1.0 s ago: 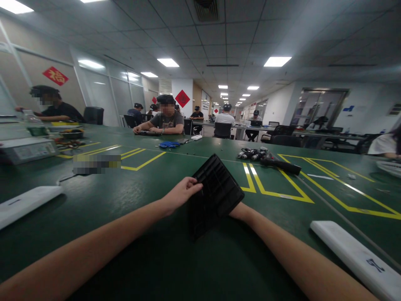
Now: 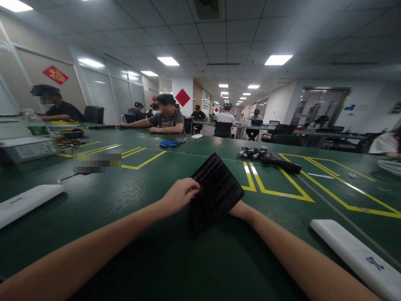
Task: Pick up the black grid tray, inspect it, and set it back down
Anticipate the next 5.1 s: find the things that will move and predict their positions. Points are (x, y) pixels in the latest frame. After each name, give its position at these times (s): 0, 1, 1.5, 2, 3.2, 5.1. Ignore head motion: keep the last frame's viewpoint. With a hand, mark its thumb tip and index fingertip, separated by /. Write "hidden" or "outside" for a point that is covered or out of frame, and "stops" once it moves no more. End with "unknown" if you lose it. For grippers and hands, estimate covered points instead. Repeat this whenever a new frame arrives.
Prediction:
black grid tray: (214, 193) (213, 193) (214, 193) (207, 186) (143, 171) (142, 171)
left hand: (198, 191)/(199, 193) (198, 191)/(200, 191) (194, 185)/(194, 185) (194, 187)/(189, 181) (195, 191)/(198, 193) (147, 172)/(136, 176)

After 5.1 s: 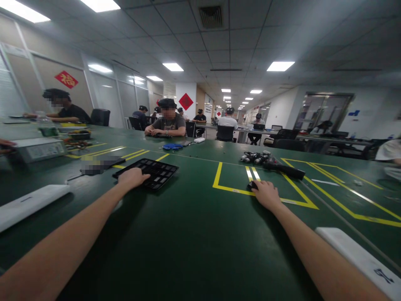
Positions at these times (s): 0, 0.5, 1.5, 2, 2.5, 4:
black grid tray: (148, 173) (212, 192) (218, 199) stops
left hand: (152, 174)/(142, 178) (203, 194)/(199, 190) (200, 188)/(198, 186) (197, 182)/(192, 188) (204, 196)/(202, 196) (205, 205)/(203, 195)
right hand: (254, 188)/(253, 183) (214, 199)/(209, 187) (215, 205)/(208, 189) (214, 207)/(206, 188) (214, 207)/(206, 195) (215, 208)/(208, 190)

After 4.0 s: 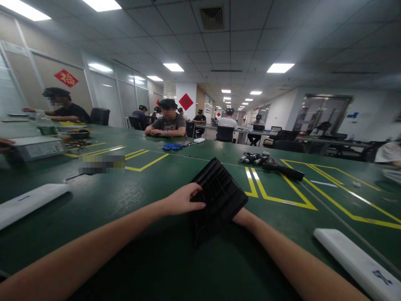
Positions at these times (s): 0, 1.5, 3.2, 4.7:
black grid tray: (216, 200) (143, 174) hidden (220, 200)
small black handheld device: hidden (255, 190) (243, 186) hidden
left hand: (205, 206)/(203, 195) (193, 188)/(195, 181) unknown
right hand: (214, 208)/(207, 190) (215, 196)/(213, 187) (239, 190)/(239, 183) (216, 207)/(207, 190)

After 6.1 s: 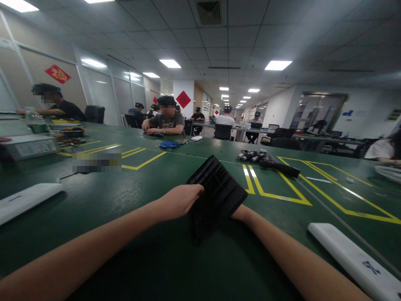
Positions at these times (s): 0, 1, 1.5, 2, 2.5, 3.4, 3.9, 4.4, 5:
black grid tray: (215, 197) (215, 197) (215, 197) (207, 185) (148, 171) (149, 172) (149, 172) (151, 174) (211, 189)
left hand: (197, 197)/(200, 198) (199, 193)/(200, 194) (192, 183)/(194, 187) (196, 187)/(193, 179) (154, 170)/(144, 175) (210, 220)/(217, 210) (181, 193)/(183, 198) (150, 173)/(142, 175) (200, 191)/(197, 186)

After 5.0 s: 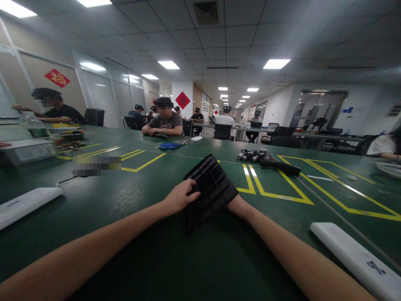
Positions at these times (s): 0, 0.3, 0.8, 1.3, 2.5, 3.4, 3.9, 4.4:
black grid tray: (209, 191) (213, 197) (212, 198) (212, 199) (211, 199) (211, 198) (188, 172) (140, 175)
small black handheld device: hidden hidden hidden hidden hidden hidden (222, 187) (241, 185)
left hand: (198, 193)/(195, 188) (202, 200)/(200, 192) (187, 187)/(186, 186) (197, 193)/(195, 194) (198, 194)/(196, 194) (197, 197)/(196, 190) (180, 178)/(174, 176) (145, 172)/(142, 173)
right hand: (211, 196)/(206, 187) (210, 203)/(203, 194) (209, 205)/(201, 189) (208, 205)/(200, 192) (208, 207)/(200, 196) (208, 206)/(200, 192) (221, 194)/(218, 176) (238, 184)/(243, 174)

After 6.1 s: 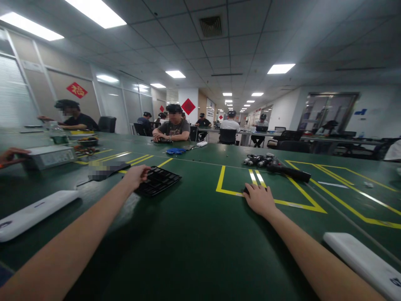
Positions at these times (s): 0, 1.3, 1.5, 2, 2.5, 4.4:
black grid tray: hidden (221, 202) (220, 202) (220, 202) (221, 201) (204, 179)

